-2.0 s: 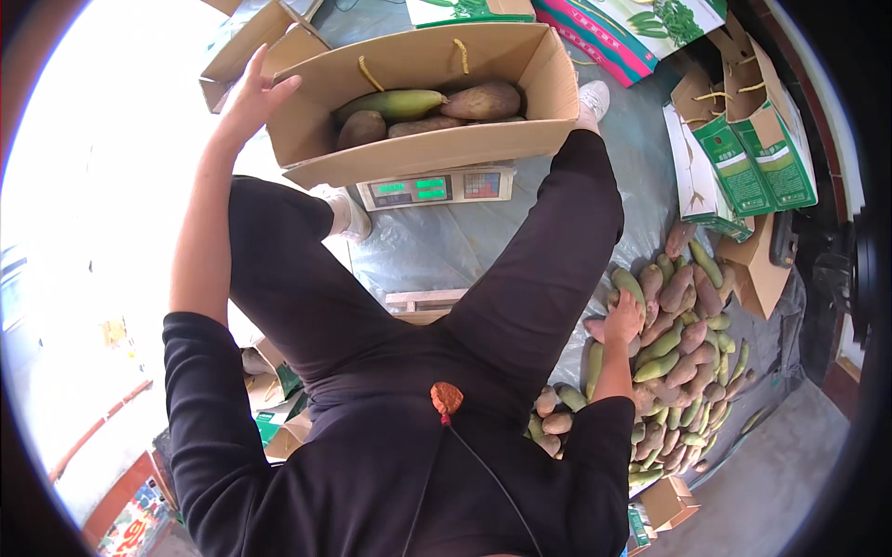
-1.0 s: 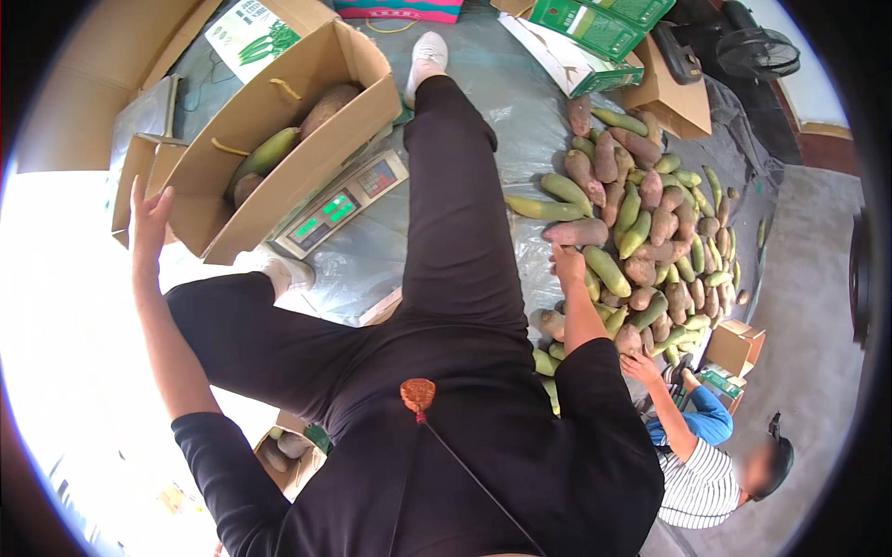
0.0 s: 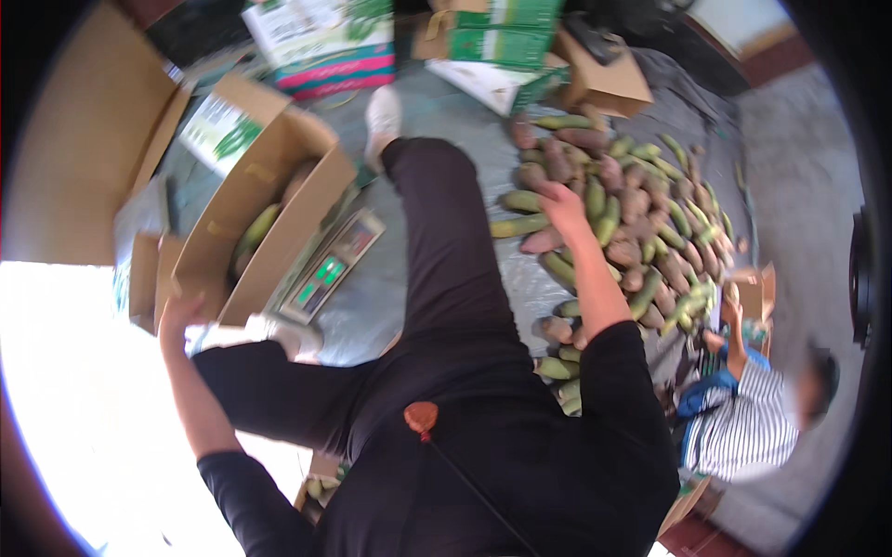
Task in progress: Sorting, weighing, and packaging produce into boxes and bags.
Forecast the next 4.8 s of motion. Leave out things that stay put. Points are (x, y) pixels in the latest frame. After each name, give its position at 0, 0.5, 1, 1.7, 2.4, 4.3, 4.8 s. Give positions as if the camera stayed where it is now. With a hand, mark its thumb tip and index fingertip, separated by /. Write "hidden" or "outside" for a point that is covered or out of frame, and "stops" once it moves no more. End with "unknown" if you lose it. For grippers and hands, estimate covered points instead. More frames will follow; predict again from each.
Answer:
cardboard produce box with yellow rope handles: (262, 219) (255, 228) (260, 225) (172, 304) (287, 478) hidden hidden
left hand: (202, 295)/(196, 310) (199, 307)/(195, 328) (213, 310)/(210, 312) (148, 381)/(150, 384) (268, 517)/(270, 519) (241, 336)/(241, 316) unknown
right hand: (541, 199)/(541, 189) (327, 107)/(348, 106) (324, 139)/(338, 134) (186, 179)/(204, 167) (286, 449)/(280, 436) (477, 291)/(476, 298) (477, 291)/(476, 298)

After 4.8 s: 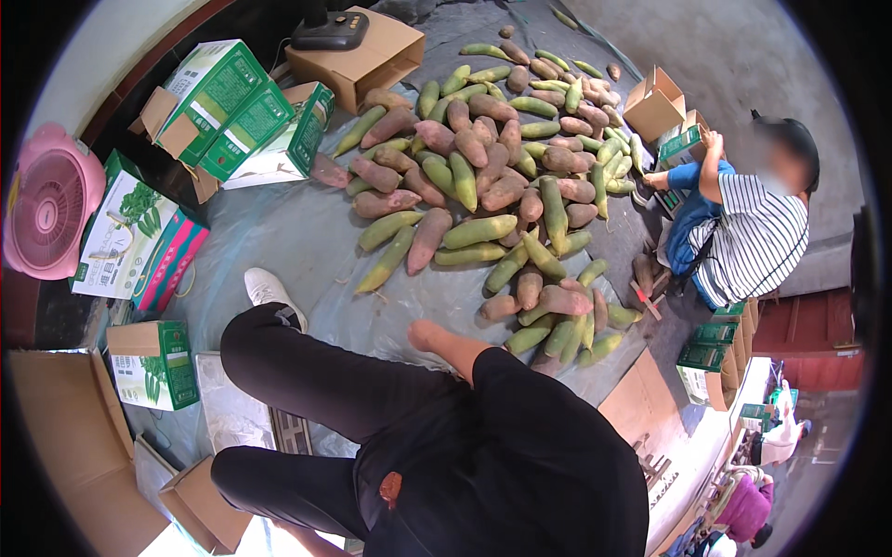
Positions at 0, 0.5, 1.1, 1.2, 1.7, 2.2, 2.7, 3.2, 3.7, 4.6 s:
green and white cardboard box with yellow rope handles: (203, 95) (203, 95) (203, 95) (203, 95) (203, 95) (203, 95) (201, 88) (223, 80) (305, 71) (165, 408)
right hand: (409, 333)/(415, 338) (409, 337)/(414, 342) (409, 338)/(413, 339) (412, 337)/(414, 338) (371, 294)/(373, 294) (179, 178)/(187, 123) (204, 103)/(208, 67) (312, 47)/(327, 19) (430, 140)/(424, 111) (179, 288)/(146, 252)

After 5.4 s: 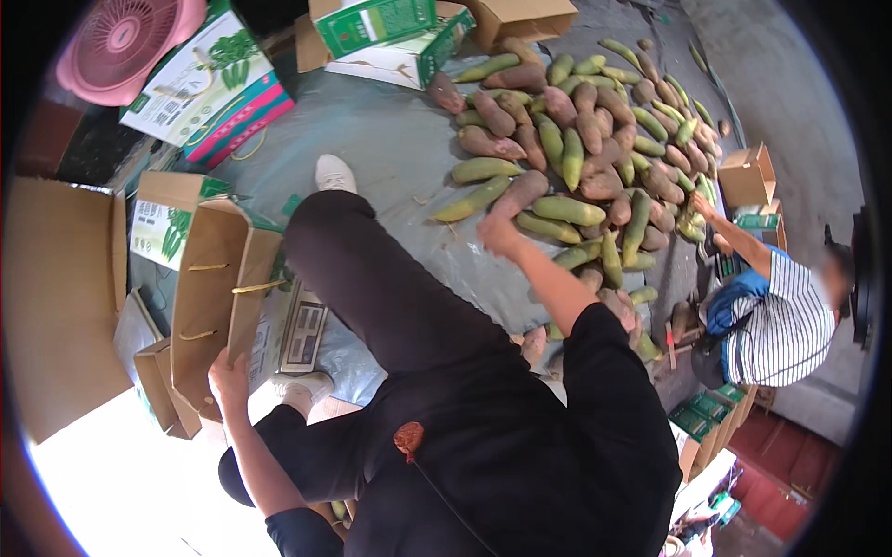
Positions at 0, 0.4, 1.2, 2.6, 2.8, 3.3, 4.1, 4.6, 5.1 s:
long tapered green radish: (471, 201) (471, 201) (489, 182) (494, 163) (474, 116) (135, 254) hidden hidden hidden
reddish-brown radish: (572, 281) (572, 281) (572, 281) (572, 281) (572, 281) (572, 281) (572, 281) (572, 281) (543, 279)
left hand: (252, 341)/(247, 332) (235, 373)/(221, 353) (231, 377)/(226, 371) (232, 373)/(223, 364) (237, 367)/(226, 357) (239, 373)/(229, 363) (240, 372)/(231, 364) (236, 367)/(231, 358) (231, 378)/(224, 365)
right hand: (497, 235)/(501, 231) (492, 307)/(492, 303) (444, 217)/(441, 213) (509, 162)/(524, 148) (500, 123)/(507, 103) (164, 242)/(154, 212) (205, 240)/(195, 228) (557, 248)/(560, 246) (543, 285)/(540, 278)

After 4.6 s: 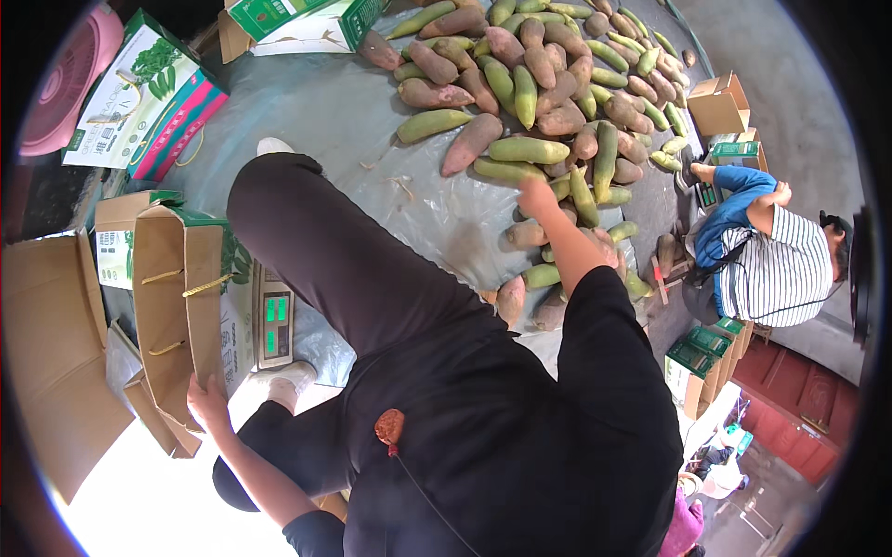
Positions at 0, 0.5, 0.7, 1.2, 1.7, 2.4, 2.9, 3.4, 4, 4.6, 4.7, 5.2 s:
green and white cardboard box with yellow rope handles: (188, 313) (179, 327) (180, 321) (178, 328) (179, 329) (180, 324) (177, 326) (172, 329) (174, 333) (176, 325) stops
reddish-brown radish: (527, 234) (494, 229) (483, 248) (479, 218) (105, 234) hidden hidden hidden hidden hidden hidden hidden
plump pinkish-brown radish: (510, 299) (510, 299) (510, 299) (510, 299) (510, 299) (510, 299) (510, 299) (497, 305) (489, 290) (384, 99) (285, 78) (147, 333)
right hand: (509, 190)/(511, 188) (502, 231)/(497, 225) (503, 238)/(500, 234) (496, 212)/(495, 195) (251, 99)/(254, 47) (139, 249)/(139, 218) (482, 212)/(487, 201) (496, 299)/(510, 293) (480, 293)/(504, 280) (393, 115)/(415, 64) (314, 88)/(337, 18) (144, 345)/(146, 289)

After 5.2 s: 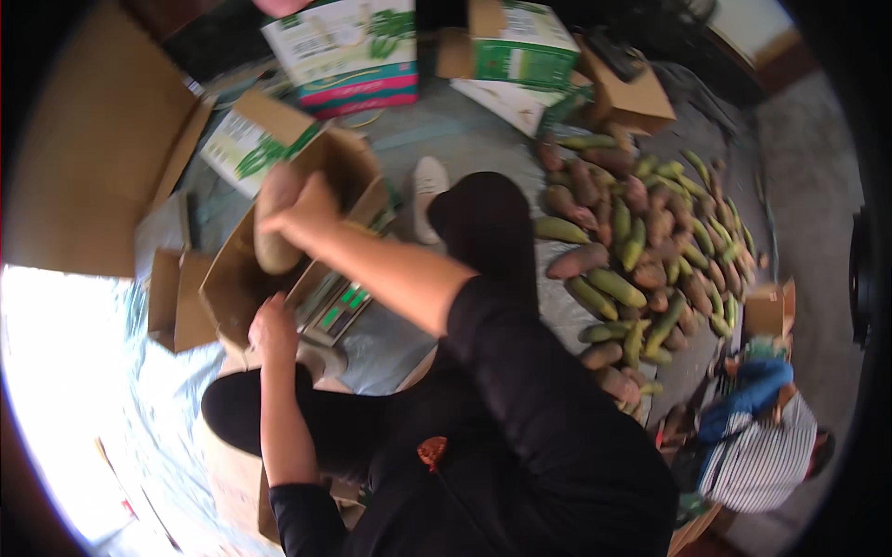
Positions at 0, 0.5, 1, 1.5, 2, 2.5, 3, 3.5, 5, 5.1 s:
green and white cardboard box with yellow rope handles: (293, 244) (273, 246) (275, 240) (277, 236) (276, 239) (280, 238) (280, 242) (288, 246) (301, 240) (294, 242)
plump pinkish-brown radish: (277, 219) (291, 282) stops
green radish with thin root: hidden hidden (536, 401) (533, 408) (534, 389) (553, 332) (547, 289) (556, 291) (284, 251) (283, 253)
left hand: (283, 312)/(280, 303) (277, 318)/(272, 308) (274, 305)/(269, 293) (264, 309)/(261, 296) (262, 312)/(261, 300) (267, 309)/(263, 296) (268, 316)/(265, 304) (285, 322)/(285, 312) (278, 321)/(280, 314) (277, 319)/(278, 311)
right hand: (265, 224)/(302, 188) (282, 217)/(285, 193) (567, 343)/(571, 339) (528, 398)/(542, 384) (532, 394)/(541, 382) (548, 342)/(561, 328) (543, 302)/(561, 285) (553, 298)/(569, 278) (231, 302)/(217, 279) (226, 300)/(219, 279)

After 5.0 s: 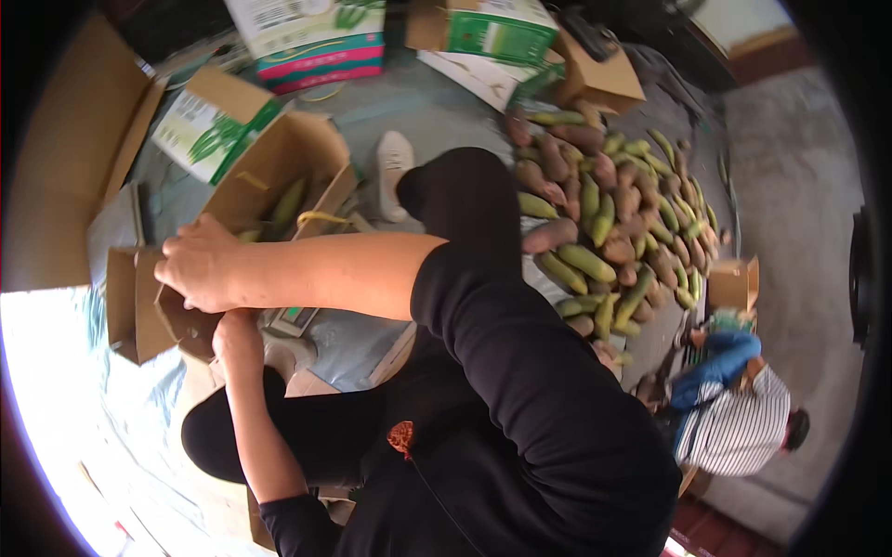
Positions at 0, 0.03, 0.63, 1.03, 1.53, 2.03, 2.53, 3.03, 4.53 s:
green and white cardboard box with yellow rope handles: (265, 223) (257, 226) (251, 228) (240, 233) (238, 234) (243, 235) (250, 239) (252, 242) (237, 230)
green radish with thin root: (245, 237) (245, 238) (236, 262) stops
thick green radish: (585, 263) (585, 263) (585, 263) (585, 263) (580, 261) (569, 264) (557, 160) (264, 114) hidden
left hand: (245, 316)/(246, 308) (243, 314)/(244, 305) (240, 314)/(238, 301) (232, 321)/(229, 305) (228, 328)/(224, 310) (240, 324)/(239, 311) (255, 324)/(251, 311) (255, 319)/(256, 305) (237, 315)/(233, 298)
right hand: (193, 303)/(176, 278) (188, 301)/(178, 278) (556, 219)/(556, 217) (555, 294)/(558, 284) (582, 269)/(581, 246) (574, 276)/(579, 252) (558, 172)/(570, 140) (262, 107)/(293, 70) (553, 304)/(557, 296)

